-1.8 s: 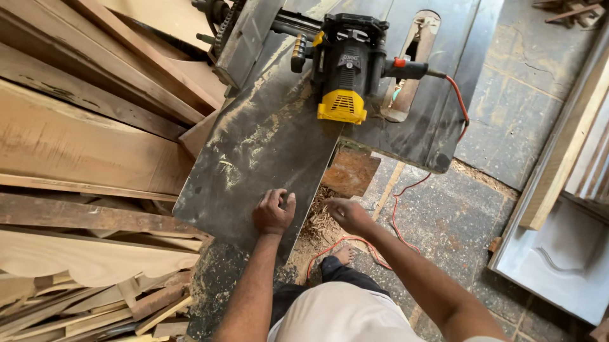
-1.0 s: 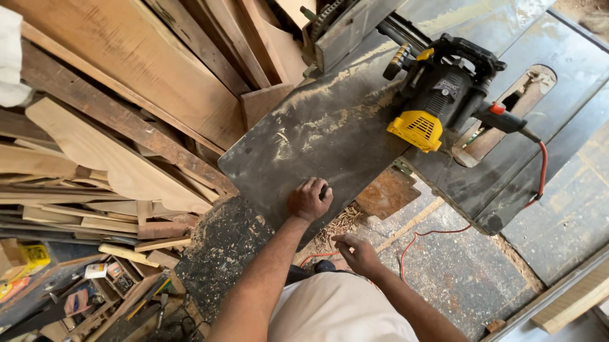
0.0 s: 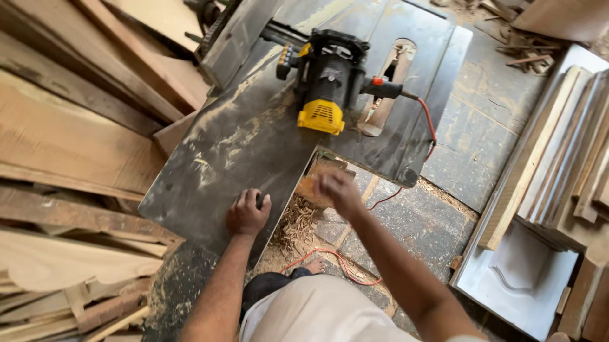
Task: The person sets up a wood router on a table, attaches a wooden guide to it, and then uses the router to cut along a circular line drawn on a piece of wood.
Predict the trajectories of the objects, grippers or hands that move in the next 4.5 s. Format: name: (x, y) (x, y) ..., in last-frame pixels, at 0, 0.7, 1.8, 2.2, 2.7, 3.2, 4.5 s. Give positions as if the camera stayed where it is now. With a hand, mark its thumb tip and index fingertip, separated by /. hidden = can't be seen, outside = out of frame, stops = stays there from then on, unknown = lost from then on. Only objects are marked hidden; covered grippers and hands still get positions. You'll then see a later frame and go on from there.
black and yellow wood router: (329, 82) (326, 83) (274, 103) (279, 96) hidden hidden hidden
left hand: (266, 196)/(259, 194) (270, 199)/(262, 196) (264, 200)/(258, 196) (270, 194)/(263, 188) (266, 321)/(263, 308) outside outside
right hand: (321, 182)/(317, 184) (350, 21)/(345, 25) (289, 114)/(282, 109) (227, 247)/(215, 236) outside outside outside

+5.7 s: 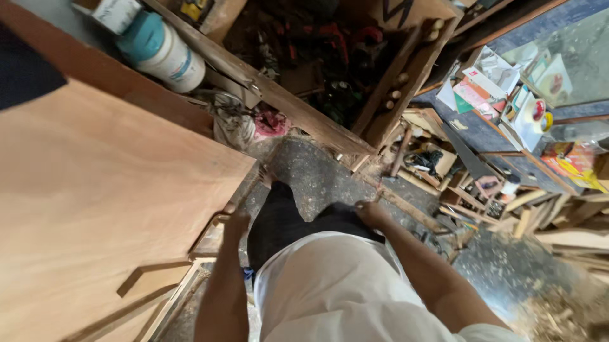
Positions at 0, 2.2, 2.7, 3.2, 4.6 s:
metal router edge guide: hidden hidden (318, 100) (333, 134) outside
left hand: (251, 206)/(248, 202) (242, 20)/(229, 14) (233, 27)/(224, 10) (278, 34)/(267, 26) outside

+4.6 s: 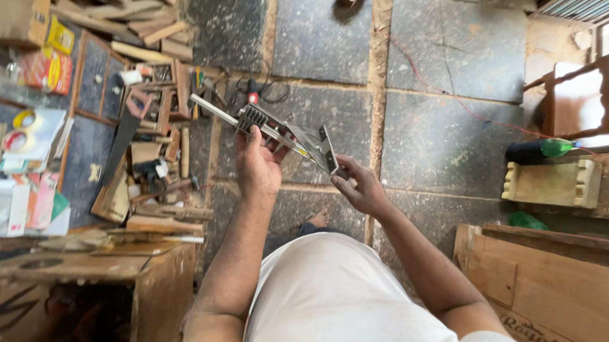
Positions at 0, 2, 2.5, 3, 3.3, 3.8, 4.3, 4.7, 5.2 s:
metal router edge guide: (276, 131) outside outside outside outside (300, 46) (313, 138) (312, 231) (278, 296)
left hand: (253, 128)/(251, 117) outside outside outside outside (316, 55)/(305, 67) (335, 151)/(329, 177) (332, 234)/(341, 258) (290, 304)/(298, 329)

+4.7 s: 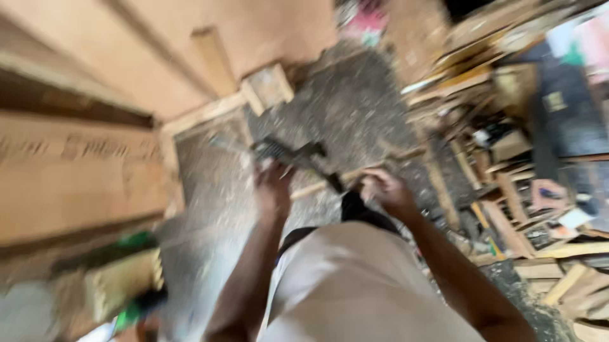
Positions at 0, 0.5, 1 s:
metal router edge guide: (290, 157) (293, 88) (368, 18)
left hand: (270, 164)/(254, 146) (278, 88)/(263, 72) (359, 15)/(361, 10)
right hand: (369, 183)/(366, 174) (372, 130)/(369, 122) (377, 58)/(392, 39)

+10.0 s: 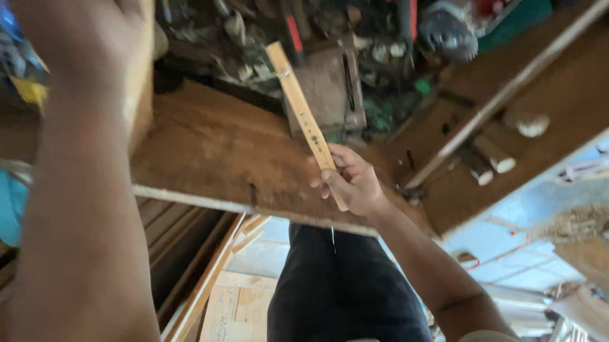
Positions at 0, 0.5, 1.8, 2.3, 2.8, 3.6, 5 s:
wooden guide strip with holes: (306, 125) (334, 150) (235, 159) (233, 158) (164, 183) (452, 305) outside
long red-handled screwdriver: hidden hidden hidden (60, 118) (407, 216) (331, 322) outside
right hand: (324, 173)/(321, 145) (359, 204)/(360, 183) unknown

